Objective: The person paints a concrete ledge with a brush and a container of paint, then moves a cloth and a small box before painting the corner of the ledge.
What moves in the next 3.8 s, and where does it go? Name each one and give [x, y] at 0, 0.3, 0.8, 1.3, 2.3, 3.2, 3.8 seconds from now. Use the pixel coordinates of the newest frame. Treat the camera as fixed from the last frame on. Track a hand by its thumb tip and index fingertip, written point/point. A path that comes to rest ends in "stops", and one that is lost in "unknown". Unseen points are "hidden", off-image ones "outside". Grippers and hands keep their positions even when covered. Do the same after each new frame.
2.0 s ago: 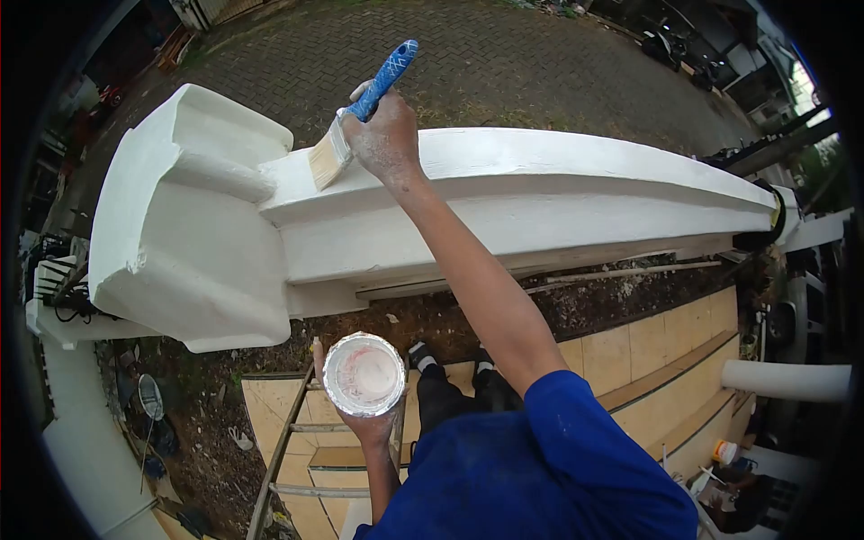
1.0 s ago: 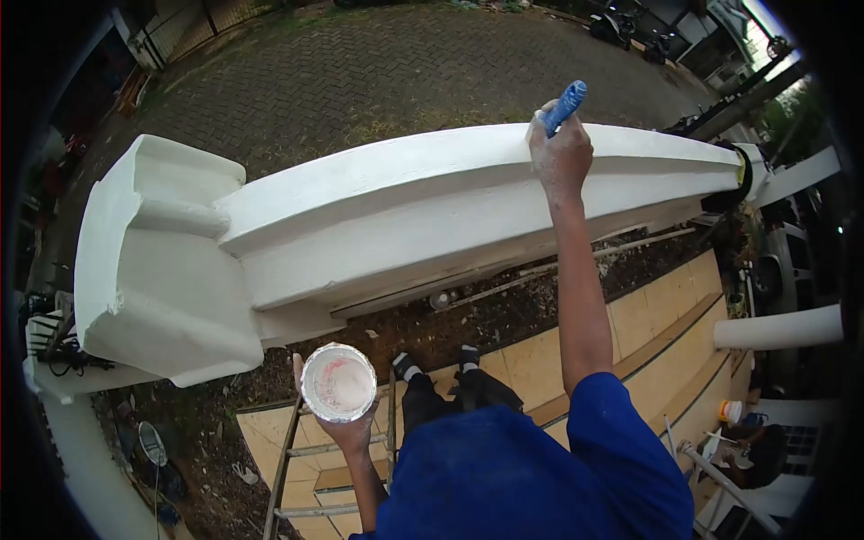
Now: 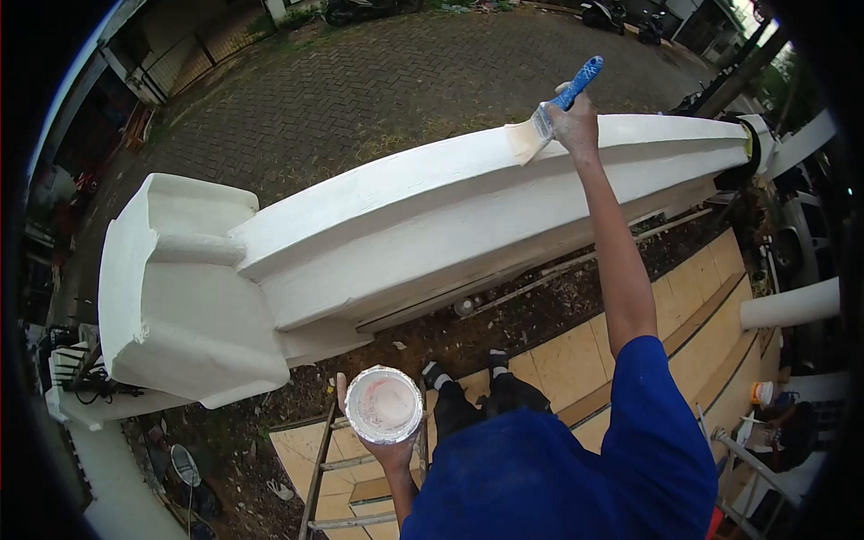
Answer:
blue-handled paintbrush: [555, 108] [330, 157] [478, 90] [557, 117] [538, 91] [662, 117] [699, 132]
small white paint container: [383, 405] [351, 414] [344, 429] [365, 411] [533, 379] [525, 377] [548, 369]
left hand: [431, 410]/[348, 379] [391, 415]/[319, 399] [390, 428]/[311, 413] [403, 411]/[341, 398] [565, 381]/[521, 370] [561, 385]/[495, 364] [583, 376]/[524, 354]
right hand: [549, 105]/[557, 93] [350, 164]/[345, 152] [403, 110]/[408, 100] [550, 114]/[560, 104] [549, 108]/[545, 91] [659, 112]/[662, 107] [691, 127]/[694, 123]

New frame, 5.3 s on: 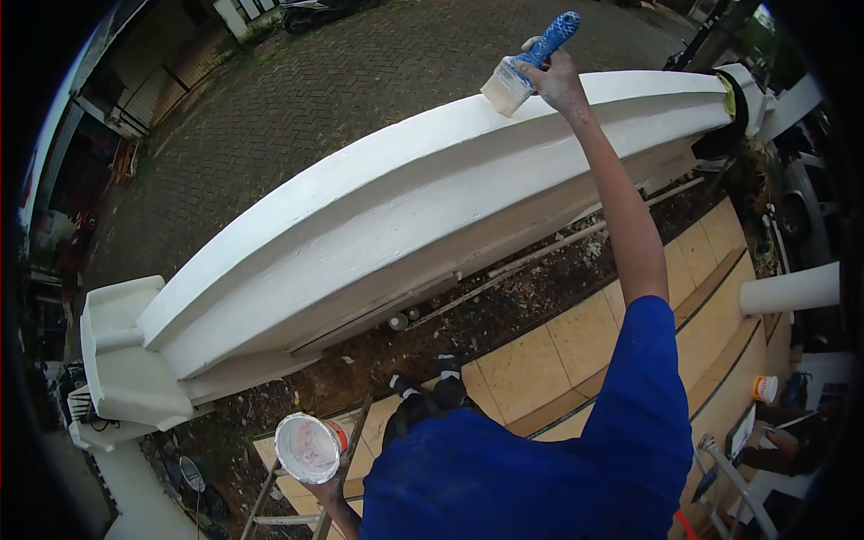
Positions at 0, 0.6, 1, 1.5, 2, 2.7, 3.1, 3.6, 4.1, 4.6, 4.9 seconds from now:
blue-handled paintbrush: [528, 63] [271, 139] [230, 185] [607, 68] [584, 58] [648, 113] [697, 118] [667, 205] [641, 387] [660, 376] [667, 331]
small white paint container: [309, 447] [305, 467] [305, 467] [473, 396] [577, 343] [585, 330] [601, 324] [596, 317] [568, 405] [566, 427] [596, 421]
left hand: [347, 457]/[289, 437] [336, 481]/[288, 456] [337, 477]/[283, 454] [517, 399]/[446, 391] [616, 346]/[549, 336] [622, 335]/[555, 324] [636, 327]/[570, 317] [625, 330]/[582, 305] [591, 415]/[553, 395] [588, 438]/[552, 418] [617, 427]/[580, 415]
right hand: [519, 62]/[525, 53] [259, 143]/[262, 126] [222, 198]/[227, 178] [601, 63]/[606, 55] [583, 62]/[581, 53] [644, 110]/[650, 104] [691, 110]/[693, 109] [671, 203]/[674, 195] [643, 379]/[640, 379] [664, 375]/[659, 373] [680, 329]/[677, 318]

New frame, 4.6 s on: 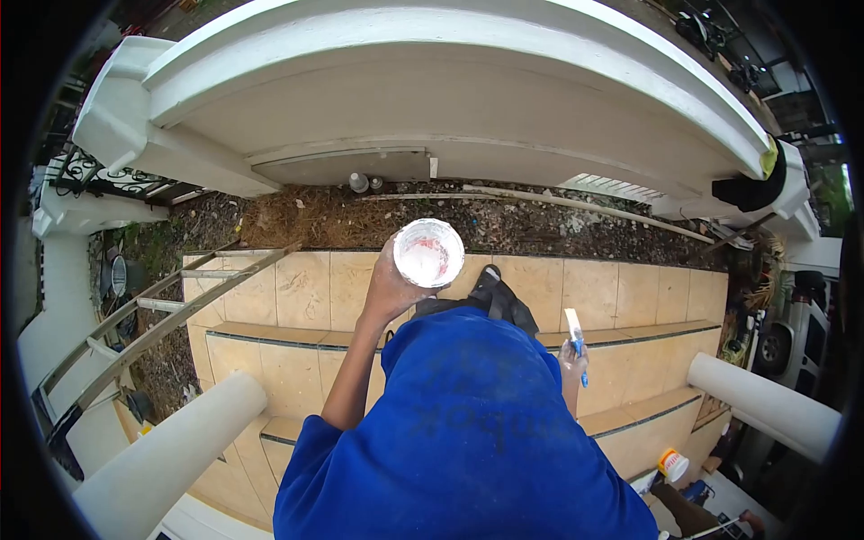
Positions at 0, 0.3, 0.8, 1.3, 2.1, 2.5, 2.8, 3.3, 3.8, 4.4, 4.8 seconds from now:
blue-handled paintbrush: [578, 346] [596, 232] [590, 267] [675, 304] [684, 285] [728, 252] [729, 241] [724, 221] [746, 202] [762, 200] [767, 200]
small white paint container: [428, 254] [461, 256] [503, 298] [595, 287] [650, 277] [701, 241] [714, 223] [714, 204] [733, 196] [746, 195] [754, 212]
left hand: [448, 286]/[417, 234] [486, 287]/[445, 235] [532, 314]/[486, 276] [596, 297]/[600, 265] [648, 296]/[660, 251] [697, 262]/[707, 225] [713, 239]/[720, 210] [711, 218]/[718, 190] [736, 213]/[731, 182] [751, 212]/[742, 183] [758, 232]/[750, 199]
right hand: [582, 345]/[579, 342] [612, 237]/[612, 226] [600, 271]/[606, 252] [666, 312]/[678, 306] [678, 296]/[680, 280] [726, 252]/[726, 245] [737, 242]/[734, 240] [730, 224]/[727, 220] [751, 203]/[745, 198] [765, 201]/[762, 196] [772, 209]/[768, 201]

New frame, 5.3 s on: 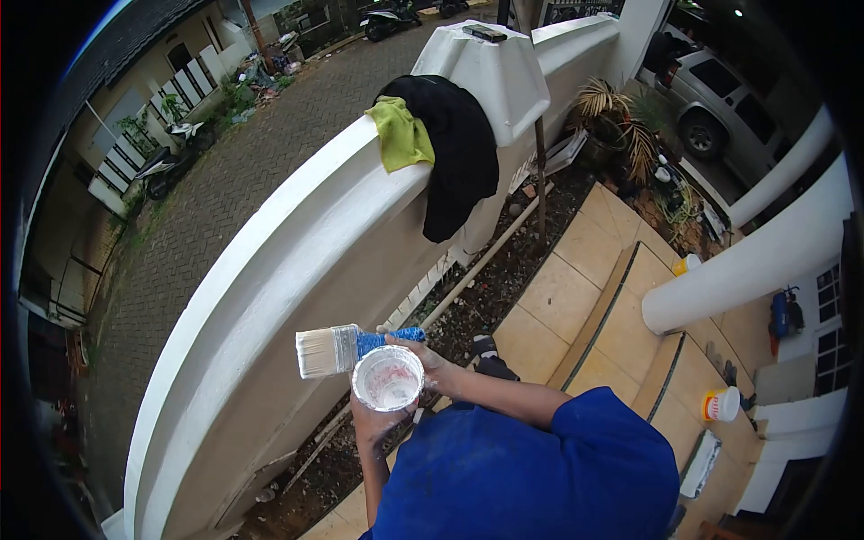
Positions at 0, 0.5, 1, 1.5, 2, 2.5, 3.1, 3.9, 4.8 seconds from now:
blue-handled paintbrush: [359, 347] [413, 265] [418, 301] [416, 331] [417, 315] [419, 310] [446, 284] [578, 224] [558, 153]
small white paint container: [387, 379] [449, 284] [452, 311] [455, 334] [456, 323] [452, 329] [484, 298] [603, 230] [604, 171]
black and green cloth bundle: [445, 148] [445, 148] [437, 138] [440, 138] [510, 132] [680, 231] [691, 172] [543, 37] [557, 45]
left hand: [420, 407]/[377, 359] [487, 291]/[423, 282] [490, 303]/[429, 304] [491, 330]/[427, 335] [493, 324]/[422, 322] [484, 344]/[432, 316] [520, 297]/[460, 287] [615, 223]/[581, 225] [632, 176]/[572, 169]
right hand: [389, 336]/[375, 329] [472, 245]/[436, 242] [414, 133]/[424, 86] [452, 88]/[444, 69] [549, 95]/[537, 71] [728, 196]/[734, 172] [741, 145]/[747, 127] [506, 17]/[492, 3] [589, 147]/[556, 159]

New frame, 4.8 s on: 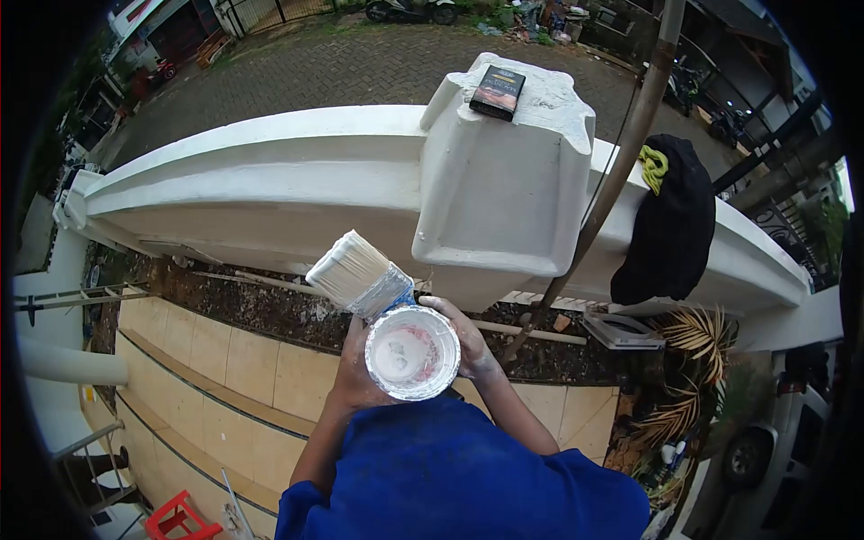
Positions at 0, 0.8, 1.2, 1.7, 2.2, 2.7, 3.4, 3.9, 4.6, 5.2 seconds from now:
blue-handled paintbrush: [385, 290] [247, 260] [256, 253] [371, 180] [407, 121] [429, 164] [455, 142] [278, 101] [358, 74] [324, 88]
small white paint container: [412, 352] [233, 305] [237, 303] [216, 278] [212, 274] [220, 263] [242, 260] [232, 267] [230, 265] [212, 266]
left hand: [421, 389]/[396, 317] [227, 339]/[239, 276] [229, 342]/[242, 259] [213, 308]/[226, 243] [210, 298]/[223, 241] [219, 287]/[233, 240] [240, 281]/[252, 231] [234, 285]/[243, 243] [233, 285]/[241, 239] [212, 285]/[223, 242]
right hand: [445, 325]/[419, 299] [274, 313]/[280, 287] [283, 271]/[278, 260] [376, 195]/[380, 185] [404, 114]/[418, 113] [424, 158]/[442, 154] [453, 132]/[465, 129] [275, 111]/[277, 99] [348, 79]/[360, 68] [315, 90]/[327, 83]

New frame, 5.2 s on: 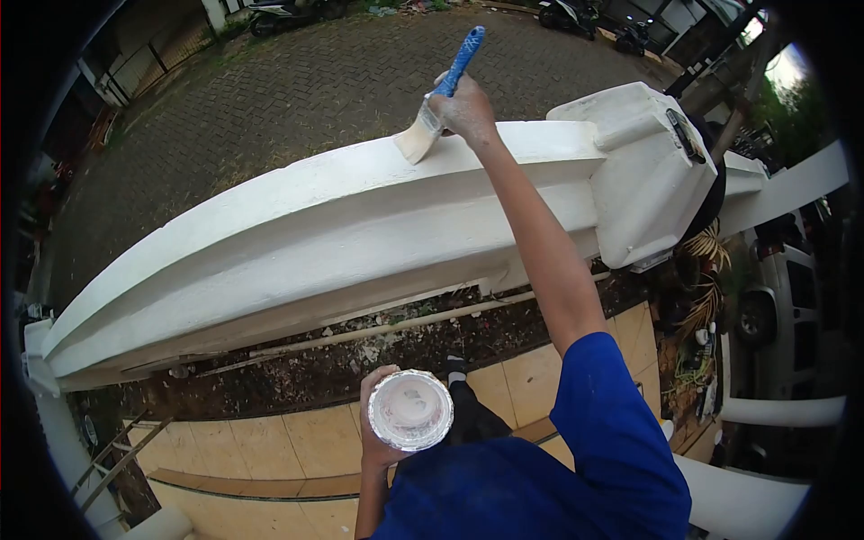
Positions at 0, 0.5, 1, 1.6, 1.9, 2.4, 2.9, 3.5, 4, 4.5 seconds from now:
blue-handled paintbrush: [441, 94] [243, 137] [222, 160] [215, 195] [432, 141] [406, 125] [535, 118] [167, 198] [223, 126] [247, 122]
small white paint container: [410, 410] [352, 408] [330, 418] [313, 429] [310, 427] [320, 419] [333, 409] [294, 447] [288, 455] [285, 452]
left hand: [441, 434]/[391, 369] [382, 433]/[332, 384] [360, 442]/[313, 395] [344, 456]/[299, 408] [340, 450]/[294, 406] [349, 445]/[301, 398] [363, 437]/[316, 385] [325, 466]/[267, 428] [319, 470]/[265, 442] [315, 469]/[261, 438]
right hand: [431, 98]/[438, 88] [237, 149]/[242, 129] [235, 178]/[230, 159] [205, 208]/[208, 188] [417, 148]/[421, 137] [402, 149]/[402, 131] [519, 127]/[526, 114] [179, 213]/[176, 195] [226, 142]/[234, 131] [225, 145]/[231, 131]

